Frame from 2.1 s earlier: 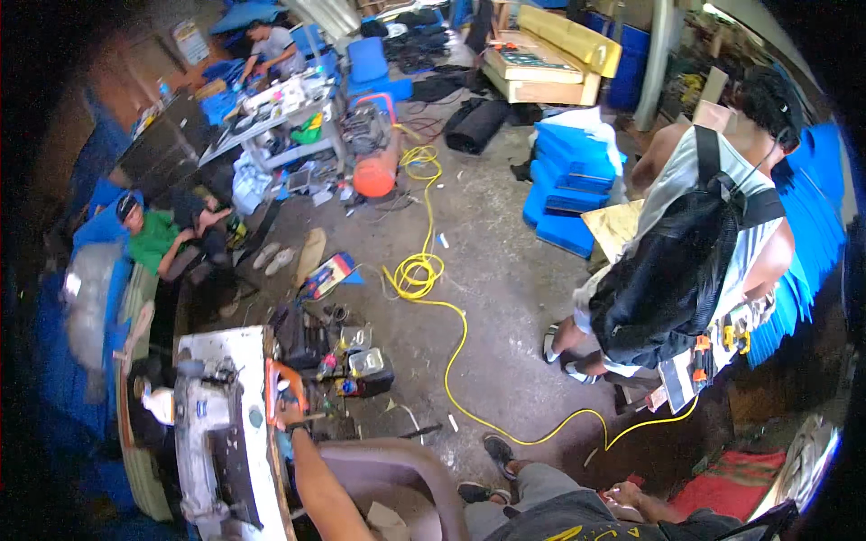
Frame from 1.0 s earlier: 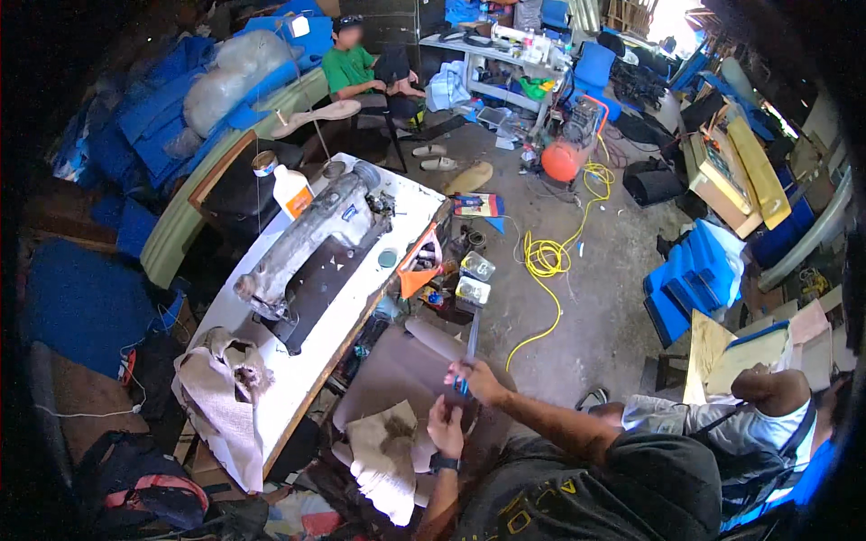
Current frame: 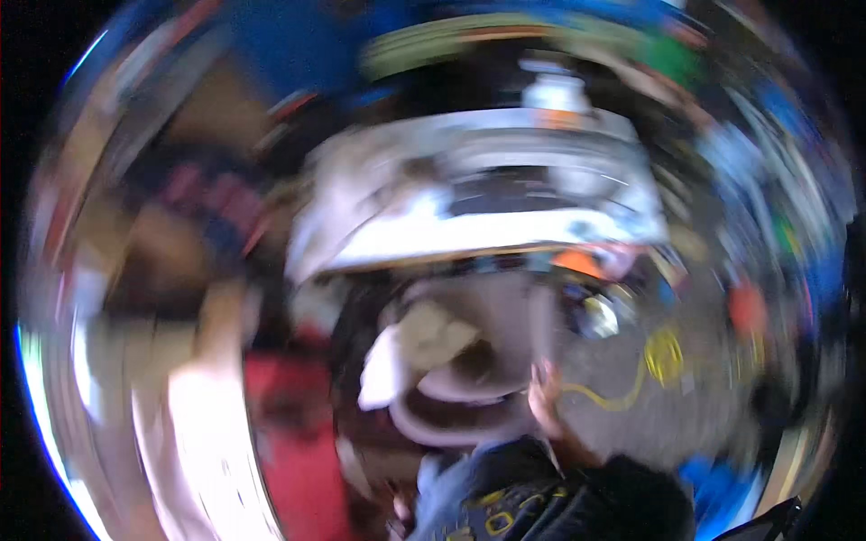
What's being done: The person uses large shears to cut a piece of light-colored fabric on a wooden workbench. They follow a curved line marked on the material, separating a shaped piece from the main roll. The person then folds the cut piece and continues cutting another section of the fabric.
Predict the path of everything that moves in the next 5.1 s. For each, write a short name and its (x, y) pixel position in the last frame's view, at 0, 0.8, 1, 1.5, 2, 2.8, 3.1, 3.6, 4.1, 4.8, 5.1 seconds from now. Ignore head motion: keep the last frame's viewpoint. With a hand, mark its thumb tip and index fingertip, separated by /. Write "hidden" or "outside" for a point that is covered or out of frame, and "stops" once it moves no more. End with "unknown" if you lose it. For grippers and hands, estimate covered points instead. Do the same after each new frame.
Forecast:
large metal shears with black handles: hidden (221, 489) (221, 489) (228, 488) (235, 499) (249, 521) (250, 524) (252, 529) (255, 536) outside outside
roll of beige fabric: hidden (179, 537) (179, 537) outside outside outside outside outside outside outside outside
left hand: (419, 465)/(417, 466) (363, 531)/(364, 528) (338, 532)/(338, 529) (278, 525)/(285, 530) (283, 521)/(291, 521) (280, 521)/(288, 522) (283, 522)/(292, 523) (287, 526)/(296, 527) (296, 531)/(304, 533) outside outside
right hand: (531, 366)/(541, 358) (276, 479)/(278, 477) (245, 472)/(242, 469) (236, 462)/(230, 465) (249, 482)/(246, 468) (258, 512)/(263, 493) (261, 511)/(261, 495) (263, 520)/(267, 503) (266, 528)/(271, 512) (269, 539)/(272, 525) outside/(275, 527)

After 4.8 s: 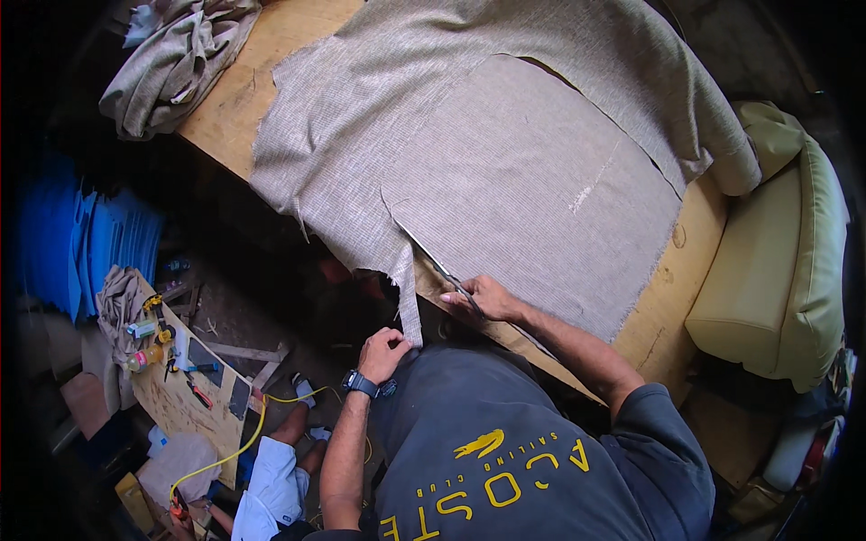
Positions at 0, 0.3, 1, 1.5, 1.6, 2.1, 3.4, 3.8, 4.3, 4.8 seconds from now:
large metal shears with black handles: (447, 275) (439, 268) (419, 251) (400, 237) (397, 239) (384, 241) (371, 212) (371, 200) (379, 191) (387, 175)
roll of beige fabric: (386, 81) (385, 81) (397, 71) (401, 67) (403, 64) (427, 63) (442, 46) (471, 35) stops
left hand: (409, 344)/(400, 344) (398, 347)/(388, 346) (375, 353)/(368, 351) (301, 335)/(294, 331) (289, 328)/(284, 324) (282, 195)/(280, 183) (329, 220)/(321, 215) (351, 168)/(354, 155) (344, 149)/(355, 132) (342, 152)/(353, 135)
right hand: (444, 296)/(464, 312) (434, 291)/(458, 306) (411, 275)/(435, 298) (392, 270)/(415, 292) (392, 274)/(416, 294) (375, 279)/(396, 305) (346, 229)/(348, 259) (344, 219)/(343, 252) (351, 211)/(349, 243) (361, 192)/(355, 226)

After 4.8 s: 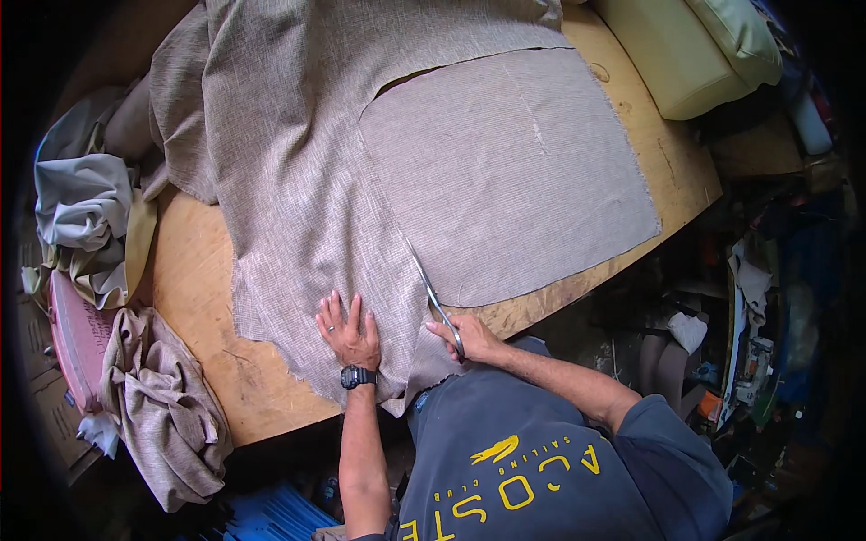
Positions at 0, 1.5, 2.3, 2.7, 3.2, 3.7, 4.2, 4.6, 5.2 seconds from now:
large metal shears with black handles: (433, 296) (407, 242) (391, 208) (382, 188) (371, 167) (361, 149) (353, 135) (349, 125) (343, 118)
left hand: (367, 316)/(356, 297) (342, 225)/(334, 201) stops
right hand: (428, 324)/(452, 343) (414, 300)/(436, 321) (398, 264)/(421, 288) (391, 246)/(415, 270) (381, 229)/(408, 251) (368, 206)/(392, 233) (358, 189)/(380, 218) (352, 180)/(371, 210) (344, 166)/(355, 199)

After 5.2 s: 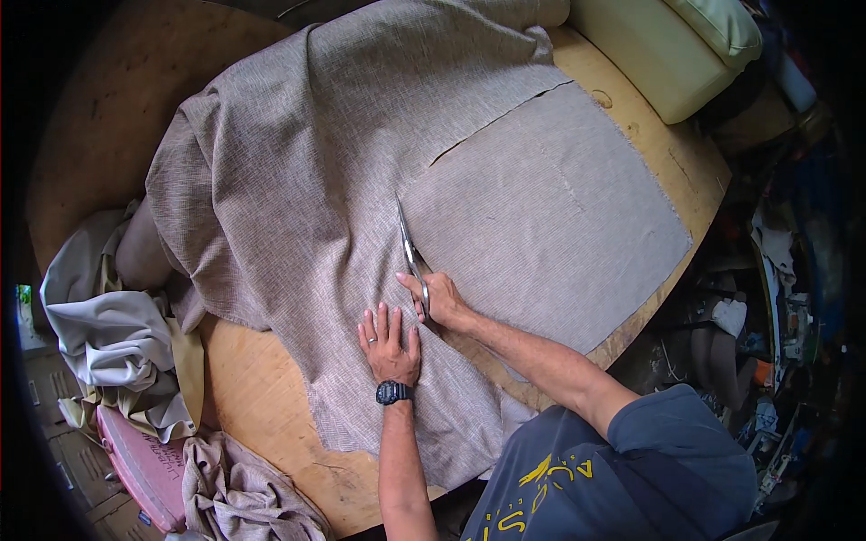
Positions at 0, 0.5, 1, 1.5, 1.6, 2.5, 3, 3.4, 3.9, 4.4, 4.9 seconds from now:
large metal shears with black handles: (411, 257) (485, 312) (682, 222) (682, 172) (692, 190) stops
beige fabric template with frayed edge: (548, 220) (548, 220) (548, 220) (560, 209) (590, 195) (665, 121) (665, 121) (665, 121) (665, 121) (635, 118) (634, 117)
beige fabric panel with rounded corners: hidden hidden hidden hidden (560, 294) (537, 234) (593, 221) (684, 236) (687, 224) (536, 248) (575, 230)
roll of beige fabric: (325, 169) (321, 170) (362, 120) stops
left hand: (411, 331)/(397, 311) (396, 327)/(387, 311) (492, 312)/(480, 308) (518, 284)/(512, 289) (600, 242)/(593, 243) (485, 372)/(463, 381) (500, 374)/(476, 376) (546, 431)/(530, 422) (504, 440)/(494, 432) (487, 392)/(470, 402) (490, 409)/(493, 418)
right hand: (399, 277)/(418, 305) (483, 342)/(496, 360) (664, 243)/(673, 247) (670, 205)/(677, 182) (661, 226)/(651, 200) (639, 189)/(635, 172) (662, 240)/(665, 234) (726, 222)/(719, 212) (713, 171)/(707, 171) (603, 144)/(594, 139) (620, 172)/(618, 167)

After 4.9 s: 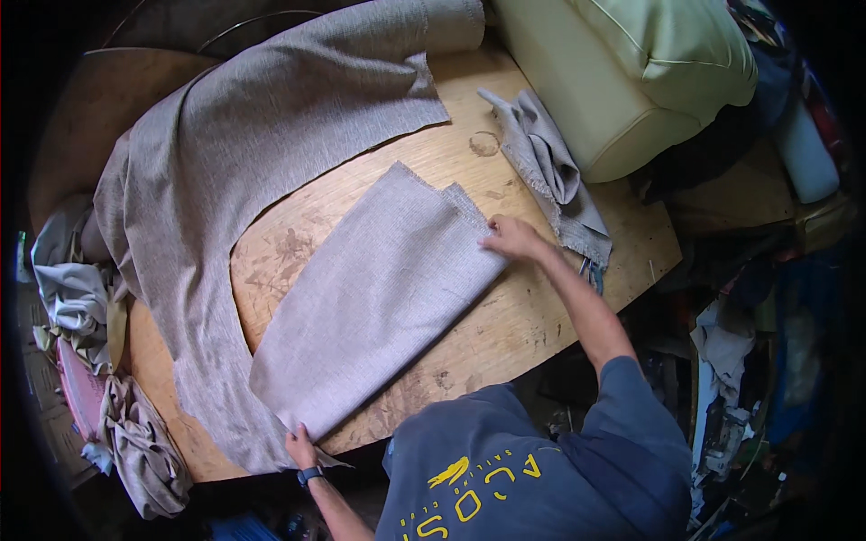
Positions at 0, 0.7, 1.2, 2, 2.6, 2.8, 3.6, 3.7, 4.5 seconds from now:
beige fabric panel with rounded corners: (376, 298) (411, 336) (429, 349) (399, 370) (388, 376) (418, 352) (411, 362) (418, 354) (354, 375)
left hand: (298, 424)/(301, 432) (280, 405)/(282, 410) (296, 408)/(298, 420) (315, 420)/(311, 427) (311, 431)/(303, 433) (335, 444)/(323, 435) (330, 446)/(331, 448) (326, 450)/(331, 450) (198, 465)/(199, 460)
right hand: (488, 234)/(494, 226) (522, 298)/(528, 303) (536, 313)/(538, 314) (549, 296)/(552, 298) (554, 293)/(565, 283) (552, 293)/(563, 282) (545, 301)/(554, 289) (539, 303)/(550, 290) (579, 285)/(589, 279)

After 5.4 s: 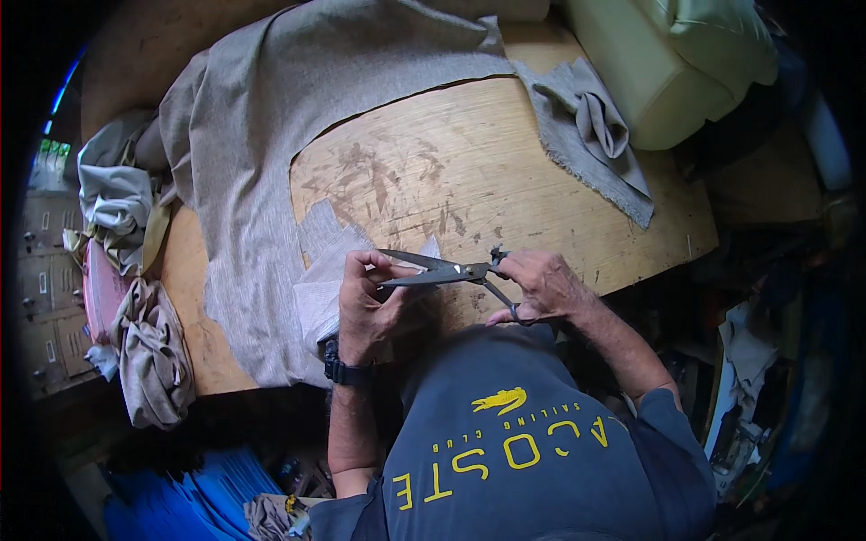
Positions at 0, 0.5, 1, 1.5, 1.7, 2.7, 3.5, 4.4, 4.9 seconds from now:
large metal shears with black handles: (460, 273) (462, 274) (470, 275) (480, 268) (521, 211) (551, 207) (551, 207) (551, 207) (557, 187)
beige fabric panel with rounded corners: (345, 291) (330, 293) (346, 296) (351, 292) (350, 282) (583, 369) (647, 409) hidden hidden
roll of beige fabric: (271, 101) (271, 101) (271, 101) (271, 101) (271, 101) (271, 101) (271, 101) (271, 101) (220, 139)
small beige fabric scrap: (321, 223) (321, 223) (321, 223) (321, 223) (321, 223) (321, 223) (321, 223) (393, 372) (379, 342)
left hand: (414, 281)/(384, 269) (408, 282)/(373, 264) (422, 295)/(423, 282) (426, 287)/(428, 282) (389, 289)/(388, 284) (504, 339)/(506, 321) (511, 361)/(508, 345) (378, 362)/(380, 358) (319, 301)/(318, 301)
right hand: (493, 322)/(505, 273) (503, 317)/(515, 277) (508, 311)/(518, 267) (517, 296)/(532, 264) (533, 253)/(553, 235) (591, 424)/(600, 397) (631, 418)/(633, 416) (521, 256)/(524, 237) (575, 201)/(575, 188)

